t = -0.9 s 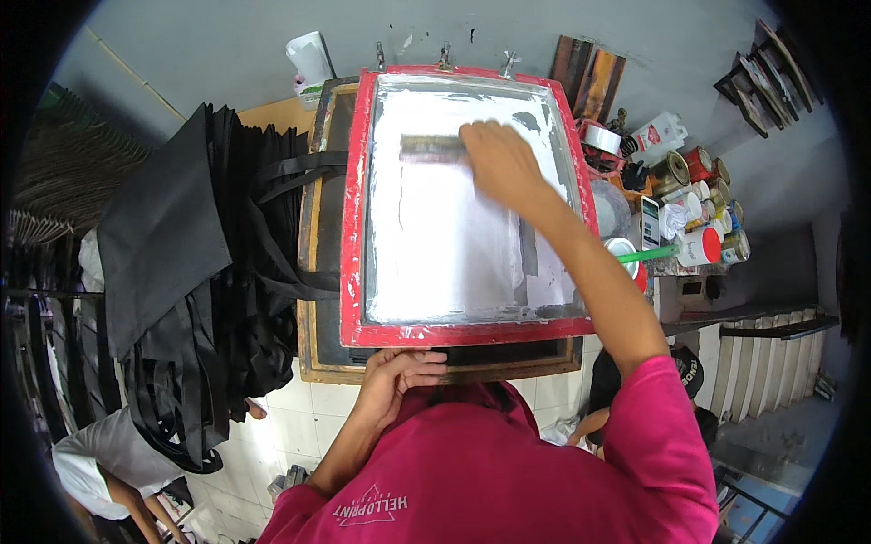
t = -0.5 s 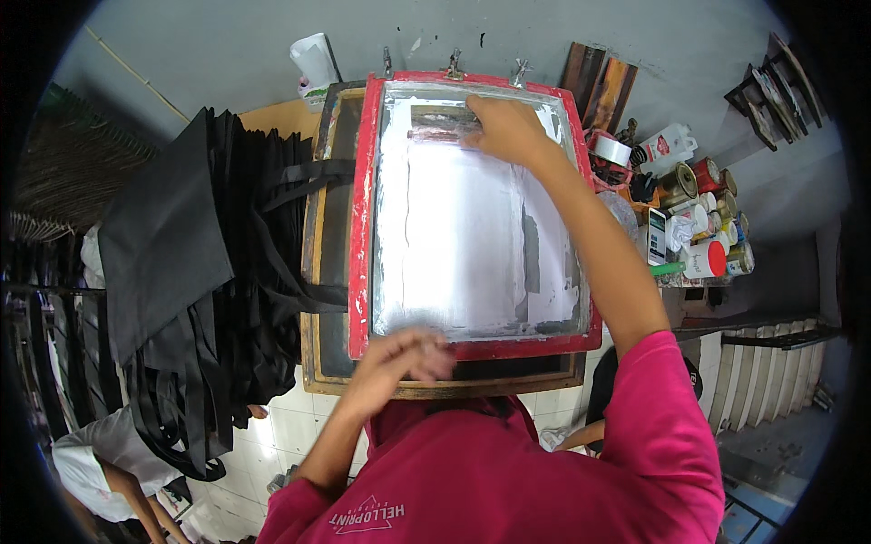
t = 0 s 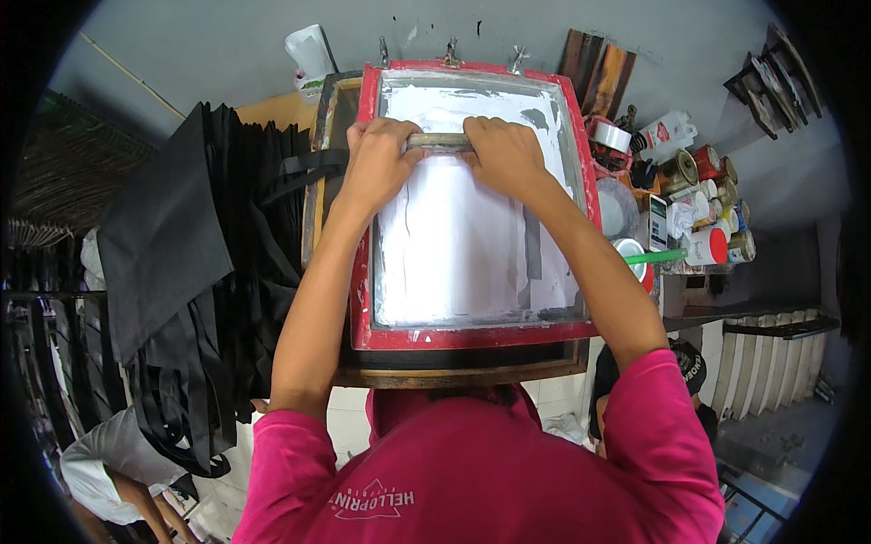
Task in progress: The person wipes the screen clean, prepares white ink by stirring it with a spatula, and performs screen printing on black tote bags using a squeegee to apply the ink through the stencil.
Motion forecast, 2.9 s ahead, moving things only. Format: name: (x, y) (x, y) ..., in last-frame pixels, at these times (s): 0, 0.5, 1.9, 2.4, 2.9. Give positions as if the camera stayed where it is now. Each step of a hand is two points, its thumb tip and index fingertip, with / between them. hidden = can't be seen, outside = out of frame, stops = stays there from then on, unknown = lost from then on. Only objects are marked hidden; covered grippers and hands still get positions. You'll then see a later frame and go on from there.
wooden squeegee: (441, 141) (444, 246) hidden hidden hidden
red-framed printing screen: (471, 207) (471, 207) (510, 13) outside outside
black tote bag: (463, 359) (463, 359) (468, 242) (455, 246) (406, 299)
left hand: (422, 154)/(415, 136) (424, 261)/(418, 239) (374, 297)/(325, 269) (359, 301)/(355, 274) (291, 376)/(283, 288)
right hand: (470, 155)/(476, 141) (475, 254)/(482, 240) unknown

